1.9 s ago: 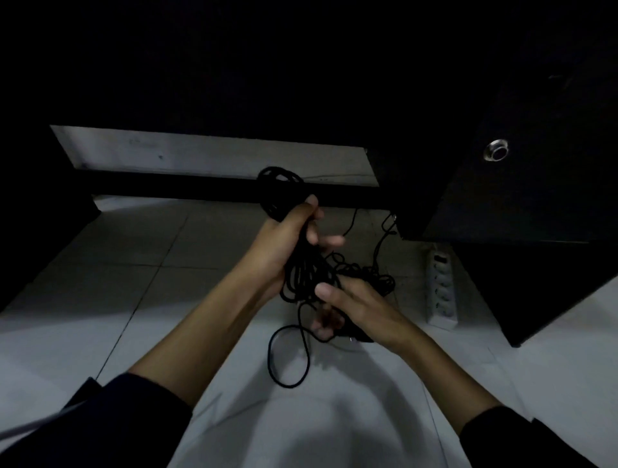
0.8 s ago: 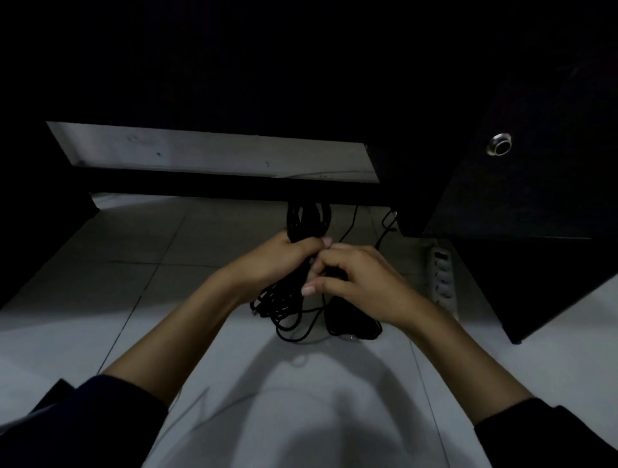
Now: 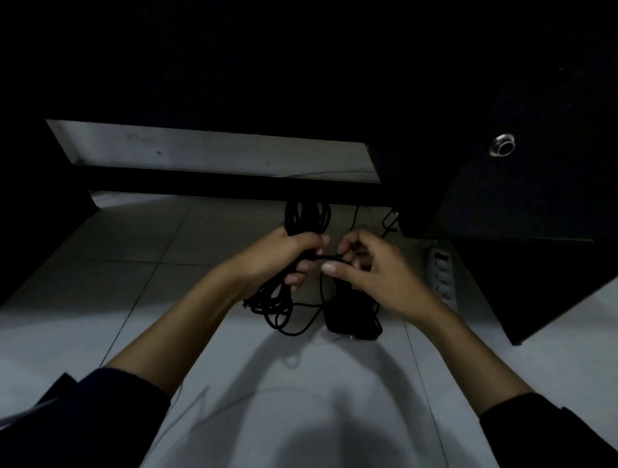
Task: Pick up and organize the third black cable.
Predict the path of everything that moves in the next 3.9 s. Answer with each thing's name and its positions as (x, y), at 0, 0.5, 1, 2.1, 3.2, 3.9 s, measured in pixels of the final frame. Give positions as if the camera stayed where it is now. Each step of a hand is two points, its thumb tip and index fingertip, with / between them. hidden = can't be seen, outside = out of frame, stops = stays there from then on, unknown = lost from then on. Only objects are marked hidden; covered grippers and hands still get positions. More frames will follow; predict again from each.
coiled black cable: (292, 261) (285, 248) (309, 252) (316, 248) (305, 241) (305, 243)
left hand: (327, 235)/(319, 251) (327, 224)/(310, 240) (349, 219)/(345, 254) (355, 220)/(357, 236) (336, 206)/(328, 233) (345, 219)/(335, 241)
right hand: (326, 267)/(341, 257) (354, 252)/(345, 245) (339, 221)/(349, 231) (350, 236)/(335, 220) (339, 308)/(335, 312) (347, 294)/(343, 287)

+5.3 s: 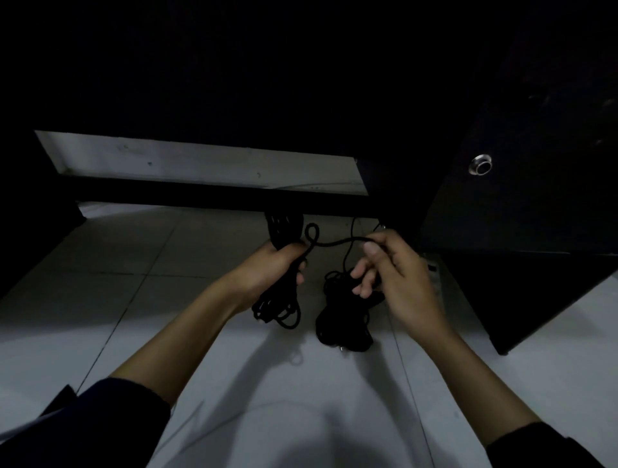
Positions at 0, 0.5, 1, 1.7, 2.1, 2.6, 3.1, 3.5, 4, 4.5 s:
coiled black cable: (282, 265) (282, 264) (301, 257) (269, 259) (275, 277) (292, 288) (291, 289) (271, 293) (271, 294) (305, 293)
left hand: (309, 242)/(305, 263) (301, 219)/(295, 238) (318, 218)/(325, 229) (285, 214)/(286, 238) (309, 248)/(304, 266) (318, 257)/(324, 269) (327, 291)/(314, 292) (305, 288)/(295, 289) (311, 284)/(284, 290) (330, 263)/(326, 280)
right hand: (369, 243)/(360, 246) (366, 240)/(353, 248) (362, 234)/(346, 243) (320, 309)/(323, 317) (344, 292)/(332, 284) (321, 282)/(333, 268) (337, 259)/(329, 255) (337, 252)/(341, 262) (348, 259)/(347, 268) (351, 253)/(347, 259)

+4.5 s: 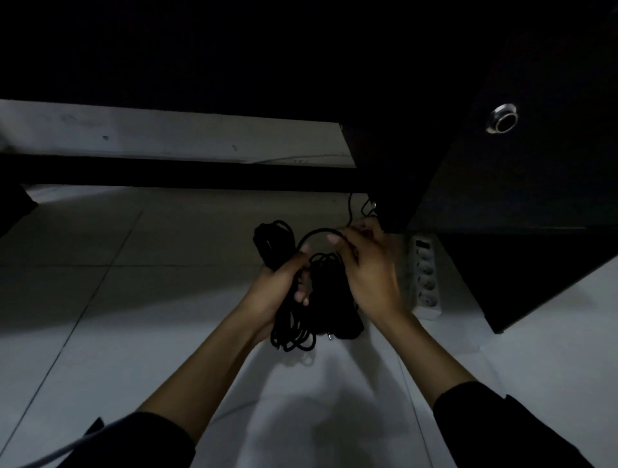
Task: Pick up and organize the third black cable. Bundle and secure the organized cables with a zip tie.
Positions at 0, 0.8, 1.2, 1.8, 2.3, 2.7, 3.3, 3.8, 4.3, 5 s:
coiled black cable: (285, 285) (299, 288) (307, 289) (290, 288) (305, 293) (313, 297) (336, 304) (389, 307) (432, 332) (429, 330)
bunch of coiled black cables: (334, 297) (334, 297) (334, 297) (334, 297) (338, 289) (337, 289) (359, 292) (416, 298) (465, 329) (460, 332)
white zip tie: (485, 355) (485, 355) (485, 355) (485, 355) (485, 355) (485, 355) (485, 355) hidden hidden (484, 378)
left hand: (313, 249)/(309, 270) (328, 261)/(330, 271) (327, 249)/(323, 272) (308, 265)/(306, 277) (317, 275)/(316, 284) (325, 274)/(323, 283) (366, 280)/(363, 282) (438, 288)/(420, 289) (465, 322)/(462, 322) (462, 337)/(453, 330)
right hand: (337, 236)/(333, 243) (343, 258)/(334, 249) (344, 240)/(342, 231) (365, 284)/(362, 273) (342, 292)/(349, 299) (343, 267)/(339, 286) (366, 280)/(359, 283) (409, 303)/(414, 280) (442, 342)/(528, 288) (511, 427)/(494, 405)

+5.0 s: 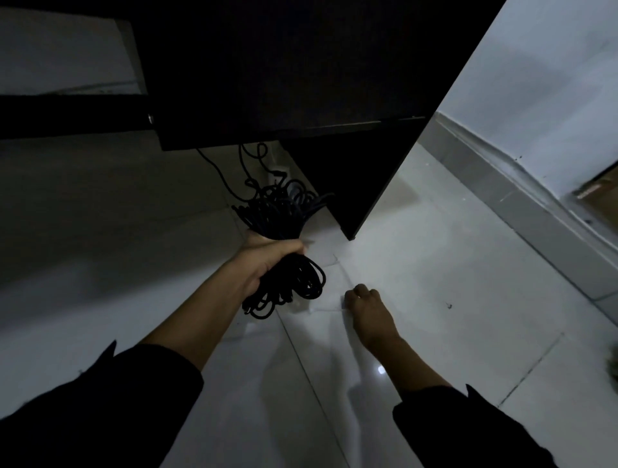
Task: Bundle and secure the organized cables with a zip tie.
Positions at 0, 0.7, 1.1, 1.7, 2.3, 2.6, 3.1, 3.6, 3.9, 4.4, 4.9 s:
coiled black cable: (272, 253) (257, 250) (245, 253) (242, 254) (231, 284) (231, 286) (233, 278) (240, 278) (237, 282) stops
bunch of coiled black cables: (289, 245) (270, 243) (258, 245) (253, 248) (247, 279) stops
white zip tie: (344, 280) (291, 257) (280, 262) (278, 268) (263, 288) (264, 286) (268, 269) (265, 256) (267, 252) (270, 249) (272, 250)
left hand: (304, 250)/(297, 246) (292, 248)/(269, 225) (276, 252)/(252, 234) (277, 251)/(243, 236) (262, 288)/(228, 254) (258, 280)/(229, 249) (258, 284)/(239, 236) (260, 248)/(253, 237) (248, 249)/(251, 245) (256, 250)/(264, 246) (254, 247)/(267, 246)
right hand: (361, 311)/(349, 298) (311, 243)/(311, 251) (306, 258)/(311, 275) (305, 265)/(307, 278) (266, 287)/(262, 297) (268, 296)/(264, 296) (270, 270)/(263, 261) (265, 266)/(260, 251) (262, 257)/(264, 254) (265, 250)/(265, 257) (268, 252)/(261, 252)

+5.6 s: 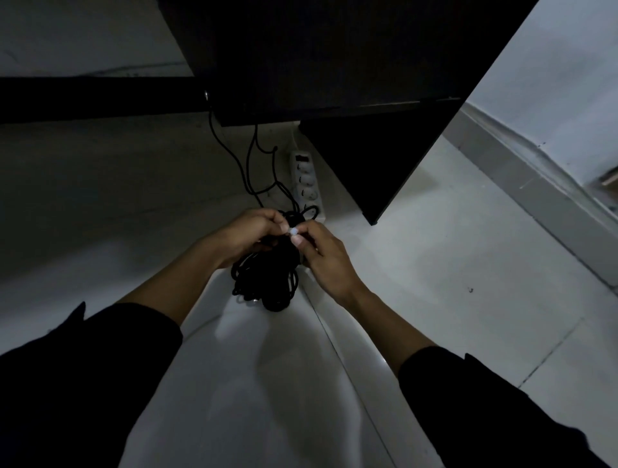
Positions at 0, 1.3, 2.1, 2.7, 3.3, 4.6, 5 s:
coiled black cable: (267, 261) (267, 261) (267, 261) (267, 261) (267, 261) (261, 268) (254, 266)
bunch of coiled black cables: (280, 259) (280, 259) (280, 259) (280, 259) (280, 259) (272, 263) (264, 261)
white zip tie: (294, 234) (290, 234) (291, 235) (281, 239) (278, 248) (253, 253) (240, 245)
left hand: (284, 230)/(289, 230) (285, 232)/(282, 221) (283, 238)/(290, 229) (281, 245)/(275, 240) (279, 254)/(271, 244) (257, 256)/(251, 255) (245, 247)/(250, 255)
right hand: (294, 236)/(292, 233) (288, 237)/(291, 235) (289, 233)/(295, 236) (296, 225)/(299, 238) (280, 228)/(286, 248) (268, 254)/(275, 263) (246, 253)/(248, 253)

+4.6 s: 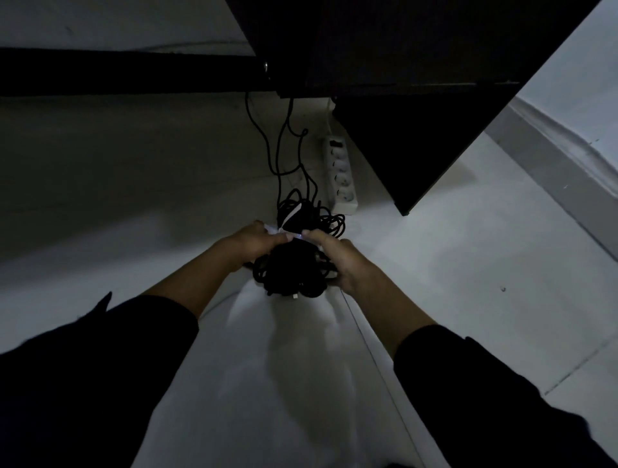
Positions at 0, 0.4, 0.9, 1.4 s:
coiled black cable: (293, 249) (285, 246) (211, 184) (125, 106)
bunch of coiled black cables: (303, 245) (295, 242) (220, 177) (132, 97)
white zip tie: (288, 233) (276, 224) (204, 152) (117, 57)
left hand: (292, 236)/(284, 235) (280, 226)/(283, 234) (202, 153)/(207, 174) (58, 32)/(85, 66)
right hand: (303, 234)/(308, 245) (283, 231)/(283, 232) (213, 174)/(211, 179) (119, 76)/(136, 96)

